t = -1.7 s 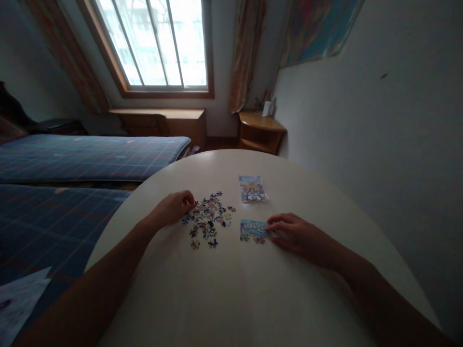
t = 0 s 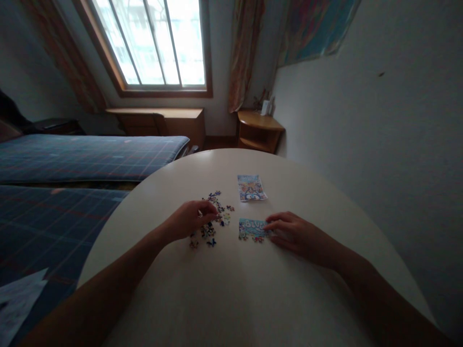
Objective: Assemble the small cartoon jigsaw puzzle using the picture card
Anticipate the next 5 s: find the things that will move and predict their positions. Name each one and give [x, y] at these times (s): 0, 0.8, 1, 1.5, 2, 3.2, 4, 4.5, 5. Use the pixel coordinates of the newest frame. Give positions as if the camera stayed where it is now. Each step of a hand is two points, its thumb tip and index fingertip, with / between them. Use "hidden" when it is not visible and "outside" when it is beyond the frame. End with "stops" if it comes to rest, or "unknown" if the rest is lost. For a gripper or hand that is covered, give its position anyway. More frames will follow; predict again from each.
left hand: [218, 216]/[216, 218] [206, 230]/[203, 228] [202, 228]/[201, 226] [221, 224]/[220, 226] [215, 217]/[216, 218] [203, 210]/[206, 208] [197, 204]/[198, 205] [188, 203]/[187, 206] [183, 203]/[182, 206]

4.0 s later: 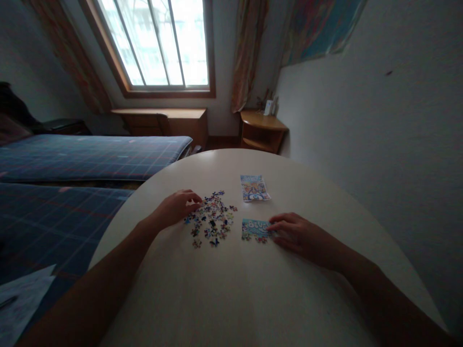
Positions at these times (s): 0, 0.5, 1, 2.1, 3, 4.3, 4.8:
small multicolored jigsaw piece: hidden [188, 208] [188, 208] [187, 208] [250, 236] [258, 244] [261, 246]
left hand: [201, 204]/[201, 205] [191, 203]/[190, 205] [186, 203]/[185, 206] [186, 209]/[185, 208] [250, 238]/[245, 234] [247, 252]/[256, 247] [253, 271]/[265, 247]
right hand: [276, 238]/[267, 233] [277, 238]/[267, 233] [276, 238]/[267, 233] [276, 238]/[268, 233] [255, 250]/[248, 234] [262, 249]/[263, 248] [269, 233]/[265, 230]

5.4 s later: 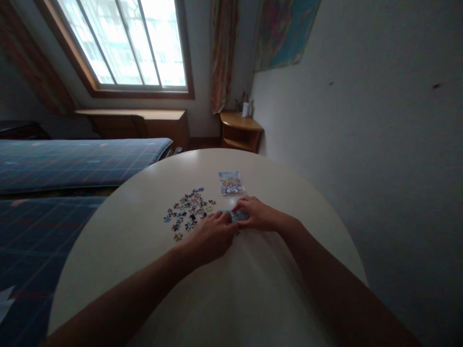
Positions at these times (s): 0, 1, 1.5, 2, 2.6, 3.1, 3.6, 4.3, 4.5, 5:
dark blue patterned jigsaw piece: hidden hidden hidden [204, 207] [219, 214] [227, 216] [231, 220] [234, 229] [234, 232] [237, 235]
left hand: [228, 235]/[241, 229] [193, 199]/[194, 200] [203, 203]/[204, 203] [204, 206]/[206, 206] [219, 209]/[220, 213] [225, 216]/[225, 216] [225, 223]/[228, 221] [227, 228]/[230, 229] [227, 231]/[231, 233] [230, 233]/[233, 236]
right hand: [236, 226]/[234, 213] [237, 227]/[232, 214] [237, 226]/[232, 214] [237, 227]/[232, 215] [233, 220]/[231, 215] [229, 225]/[228, 213] [236, 223]/[234, 215] [238, 228]/[236, 225] [241, 233]/[236, 229] [244, 237]/[240, 236]

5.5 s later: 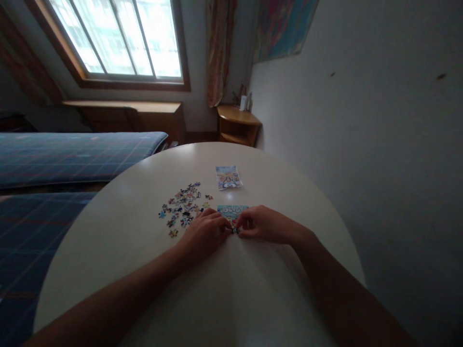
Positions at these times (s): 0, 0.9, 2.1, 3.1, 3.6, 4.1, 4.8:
left hand: [227, 230]/[230, 232] [227, 229]/[228, 234] [228, 235]/[235, 237] [184, 200]/[184, 202] [183, 213]/[184, 213] [181, 208]/[184, 210] [173, 191]/[174, 193]
right hand: [242, 235]/[238, 232] [241, 231]/[238, 232] [244, 230]/[240, 233] [241, 216]/[238, 214] stops

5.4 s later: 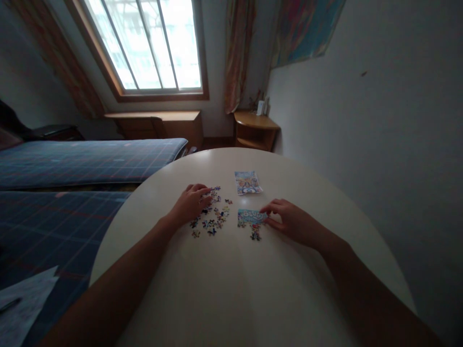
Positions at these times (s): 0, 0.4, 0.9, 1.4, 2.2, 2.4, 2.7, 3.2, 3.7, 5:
pink and white patterned jigsaw piece: hidden hidden [217, 198] [217, 196] [217, 194] [217, 195] [218, 195] [217, 196] [250, 221] [253, 238]
left hand: [210, 197]/[212, 190] [214, 194]/[216, 195] [214, 195]/[218, 196] [213, 195]/[216, 195] [215, 196]/[217, 193] [215, 197]/[216, 197] [215, 197]/[218, 195] [216, 196]/[217, 195] [249, 221]/[248, 221] [247, 245]/[248, 244]
right hand: [265, 219]/[260, 216] [267, 218]/[261, 215] [266, 218]/[261, 215] [265, 219]/[261, 215] [265, 219]/[261, 216] [264, 220]/[260, 216] [265, 219]/[261, 215] [264, 220]/[260, 217] [254, 234]/[252, 228] [263, 242]/[262, 243]

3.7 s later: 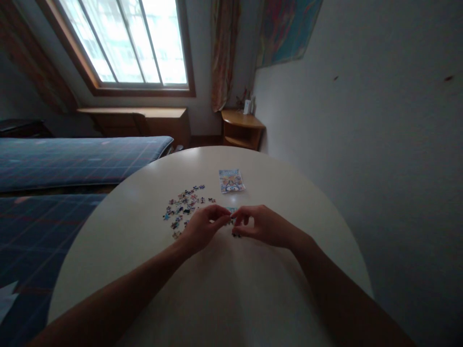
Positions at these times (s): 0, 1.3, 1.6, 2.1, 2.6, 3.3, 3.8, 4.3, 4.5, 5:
pink and white patterned jigsaw piece: [231, 218] [235, 235] [236, 238] [236, 239] [237, 239] hidden hidden hidden hidden hidden
left hand: [230, 218]/[230, 219] [229, 242]/[231, 241] [233, 244]/[234, 243] [226, 234]/[231, 230] [229, 234]/[234, 227] [230, 242]/[237, 227] [234, 239]/[236, 226] [233, 232]/[236, 219] [222, 222]/[223, 211] [195, 202]/[190, 191]
right hand: [235, 231]/[233, 224] [244, 238]/[243, 239] [246, 238]/[244, 239] [240, 236]/[242, 237] [241, 234]/[240, 234] [238, 234]/[236, 214] [237, 234]/[233, 212] [235, 223]/[230, 206] [236, 223]/[231, 205] [243, 220]/[238, 203]

